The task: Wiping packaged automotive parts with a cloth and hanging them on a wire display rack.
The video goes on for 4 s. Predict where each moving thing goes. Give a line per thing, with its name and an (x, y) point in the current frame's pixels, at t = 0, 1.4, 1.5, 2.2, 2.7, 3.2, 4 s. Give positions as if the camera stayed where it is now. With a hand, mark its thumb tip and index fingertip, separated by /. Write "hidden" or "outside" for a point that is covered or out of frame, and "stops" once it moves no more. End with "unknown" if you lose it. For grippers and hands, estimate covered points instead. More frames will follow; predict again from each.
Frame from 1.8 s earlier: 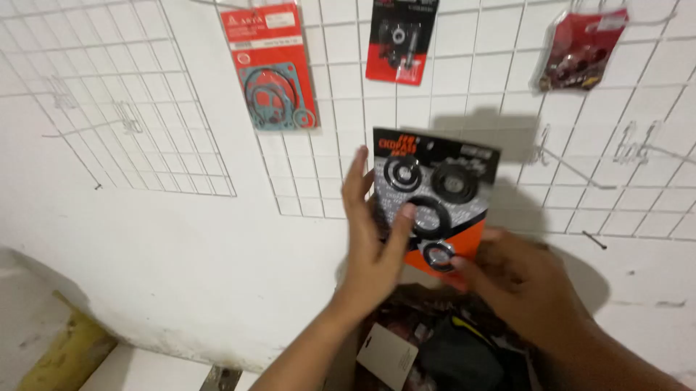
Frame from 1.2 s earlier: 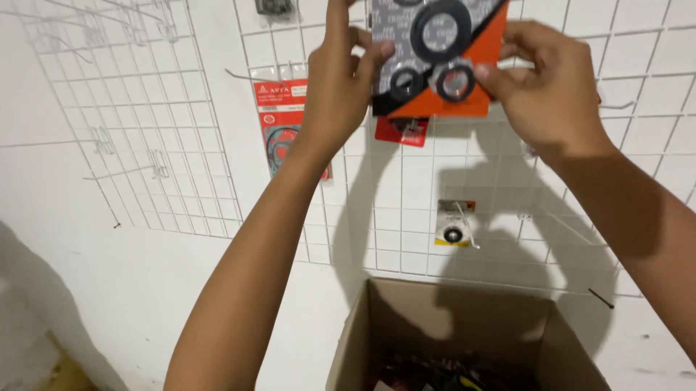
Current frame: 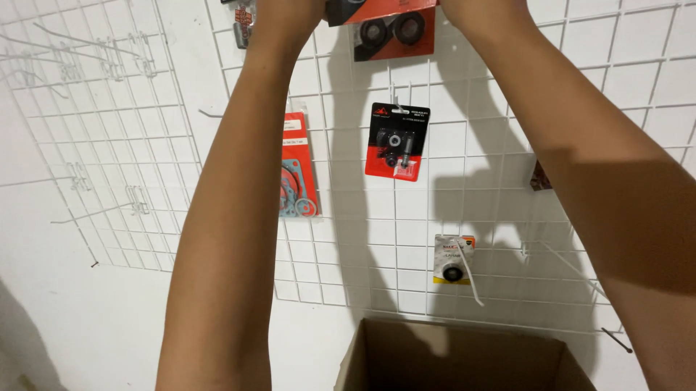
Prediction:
black and orange oil seal pack: (378, 7) (407, 55) (403, 59) hidden hidden hidden hidden
left hand: (311, 108)/(310, 103) (364, 59)/(365, 50) (364, 60)/(365, 51) (388, 224)/(376, 196) outside outside (451, 375)/(447, 367)

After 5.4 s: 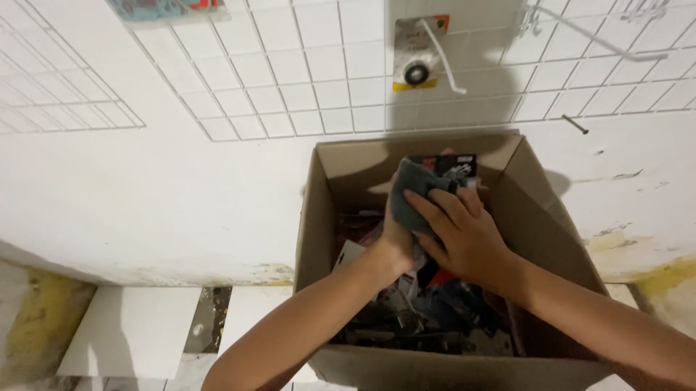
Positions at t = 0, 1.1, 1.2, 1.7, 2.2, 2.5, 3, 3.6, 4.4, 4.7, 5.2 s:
black and orange oil seal pack: (446, 206) (444, 224) (438, 224) (436, 207) (428, 202) (438, 215) (431, 203) (415, 190) (428, 198) (415, 188) (428, 200)
gray and yellow cloth: (419, 198) (411, 191) (423, 170) (415, 210) (403, 248) (421, 177) (413, 214) (405, 215) (416, 242) (423, 218) (415, 224)
left hand: (394, 162)/(449, 170) (404, 175)/(451, 172) (399, 156)/(446, 168) (396, 150)/(445, 141) (373, 151)/(433, 136) (390, 159)/(443, 155) (395, 139)/(419, 138) (353, 144)/(417, 141) (365, 155)/(415, 147) (346, 145)/(406, 141) (375, 155)/(429, 158)
right hand: (421, 224)/(412, 187) (424, 238)/(412, 205) (422, 232)/(413, 192) (418, 243)/(404, 233) (412, 269)/(400, 259) (423, 224)/(420, 199) (421, 255)/(406, 233) (425, 253)/(407, 223) (419, 283)/(418, 272) (427, 261)/(425, 253) (435, 258)/(422, 242)

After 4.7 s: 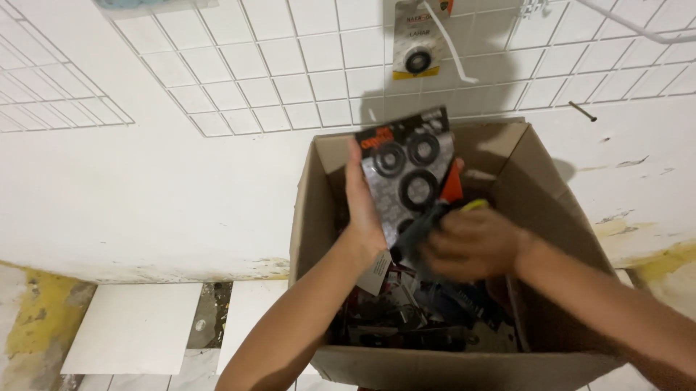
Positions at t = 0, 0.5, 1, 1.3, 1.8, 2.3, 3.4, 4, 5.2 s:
black and orange oil seal pack: (414, 185) (428, 198) (431, 205) (439, 212) (420, 195) (426, 200) (432, 211) (442, 221) (440, 219)
gray and yellow cloth: (430, 236) (424, 240) (414, 248) (435, 180) (433, 213) (438, 207) (427, 187) (450, 176) (441, 174)
left hand: (341, 141)/(405, 135) (372, 151)/(429, 153) (386, 158)/(444, 154) (387, 146)/(458, 158) (353, 137)/(437, 136) (366, 151)/(436, 148) (379, 163)/(440, 163) (395, 152)/(457, 158) (396, 150)/(457, 158)
right hand: (428, 262)/(426, 253) (436, 259)/(422, 242) (427, 268)/(407, 237) (445, 213)/(423, 190) (436, 240)/(431, 202) (440, 226)/(434, 203) (440, 205)/(427, 169) (453, 209)/(437, 171) (439, 207)/(429, 169)

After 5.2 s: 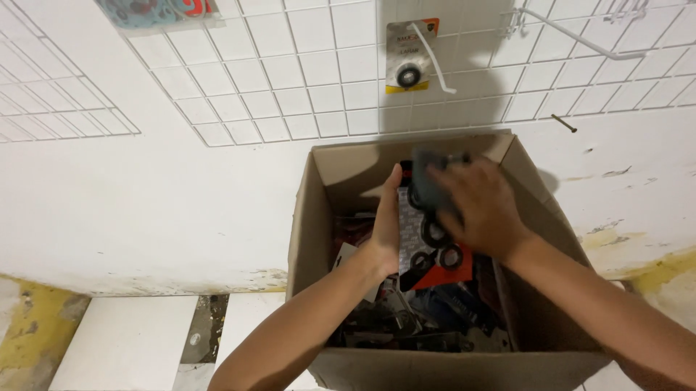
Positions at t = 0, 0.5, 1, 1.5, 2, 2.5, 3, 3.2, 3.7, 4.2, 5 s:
black and orange oil seal pack: (436, 225) (436, 224) (434, 223) (436, 228) (438, 228) (437, 231) (434, 224) (434, 225) (431, 222) (428, 214) (395, 195)
gray and yellow cloth: (437, 182) (415, 222) (410, 241) (431, 192) (442, 178) (434, 196) (417, 248) (453, 177) (454, 171) (448, 176) (423, 201)
left hand: (394, 159)/(451, 167) (394, 166)/(448, 165) (391, 165)/(455, 177) (393, 171)/(450, 179) (391, 166)/(446, 173) (389, 161)/(449, 172) (391, 158)/(456, 175) (389, 168)/(446, 177) (379, 172)/(437, 177) (370, 159)/(435, 165) (342, 157)/(398, 155)
right hand: (436, 214)/(426, 177) (424, 242)/(411, 207) (425, 256)/(406, 227) (438, 220)/(428, 184) (438, 210)/(433, 172) (442, 221)/(430, 186) (428, 269)/(412, 232) (446, 202)/(445, 167) (457, 201)/(447, 160) (452, 197)/(445, 163) (432, 218)/(418, 181)

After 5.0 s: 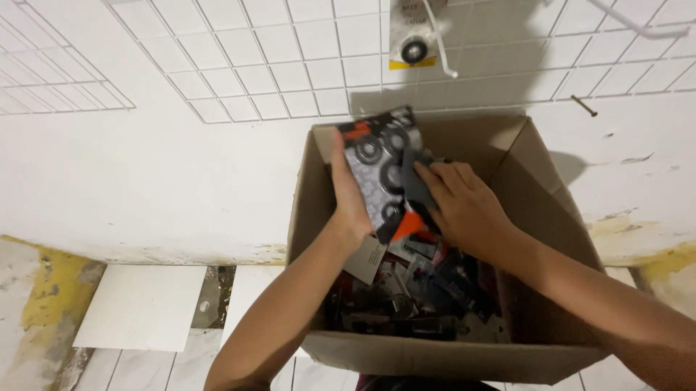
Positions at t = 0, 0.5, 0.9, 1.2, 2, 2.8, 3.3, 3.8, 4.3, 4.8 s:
black and orange oil seal pack: (391, 176) (377, 160) (387, 163) (396, 177) (392, 179) (392, 185) (407, 200) (410, 223) (409, 191) (406, 189)
gray and yellow cloth: (422, 182) (414, 196) (405, 224) (397, 248) (403, 157) (406, 200) (403, 174) (402, 175) (414, 171) (397, 212)
left hand: (336, 133)/(397, 133) (318, 116)/(376, 112) (330, 112)/(390, 116) (341, 122)/(393, 127) (325, 105)/(393, 115) (343, 128)/(397, 137) (355, 123)/(410, 154) (346, 128)/(415, 151) (356, 144)/(411, 159) (357, 153)/(406, 163)
right hand: (430, 200)/(417, 162) (411, 217)/(405, 182) (421, 240)/(395, 218) (408, 252)/(382, 241) (434, 165)/(397, 148) (428, 195)/(399, 176) (406, 198)/(388, 163) (398, 198)/(387, 169) (400, 203)/(382, 172) (385, 232)/(368, 201)

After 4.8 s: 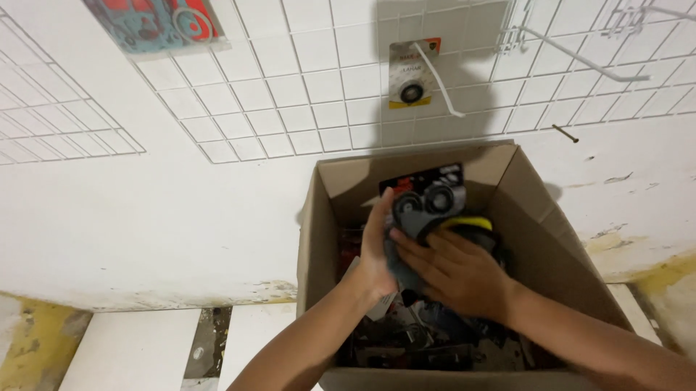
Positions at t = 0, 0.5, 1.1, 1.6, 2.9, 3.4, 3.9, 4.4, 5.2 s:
black and orange oil seal pack: (430, 226) (437, 242) (429, 272) (448, 235) (410, 244) (426, 252) (434, 260) (431, 218) (436, 234)
gray and yellow cloth: (426, 250) (442, 201) (451, 205) (510, 185) (387, 257) (460, 229) (473, 228) (467, 203) (444, 223)
left hand: (380, 194)/(426, 201) (395, 182)/(438, 197) (366, 182)/(400, 186) (473, 317)/(474, 229) (355, 267)/(392, 252) (374, 265)/(407, 250) (387, 266)/(420, 254) (390, 229)/(422, 215) (390, 238)/(424, 231)
right hand: (416, 270)/(399, 242) (423, 240)/(419, 185) (434, 204)/(442, 193) (501, 186)/(498, 175) (393, 297)/(385, 252) (441, 270)/(460, 221) (453, 269)/(465, 219) (448, 243)/(462, 202) (428, 269)/(436, 220)

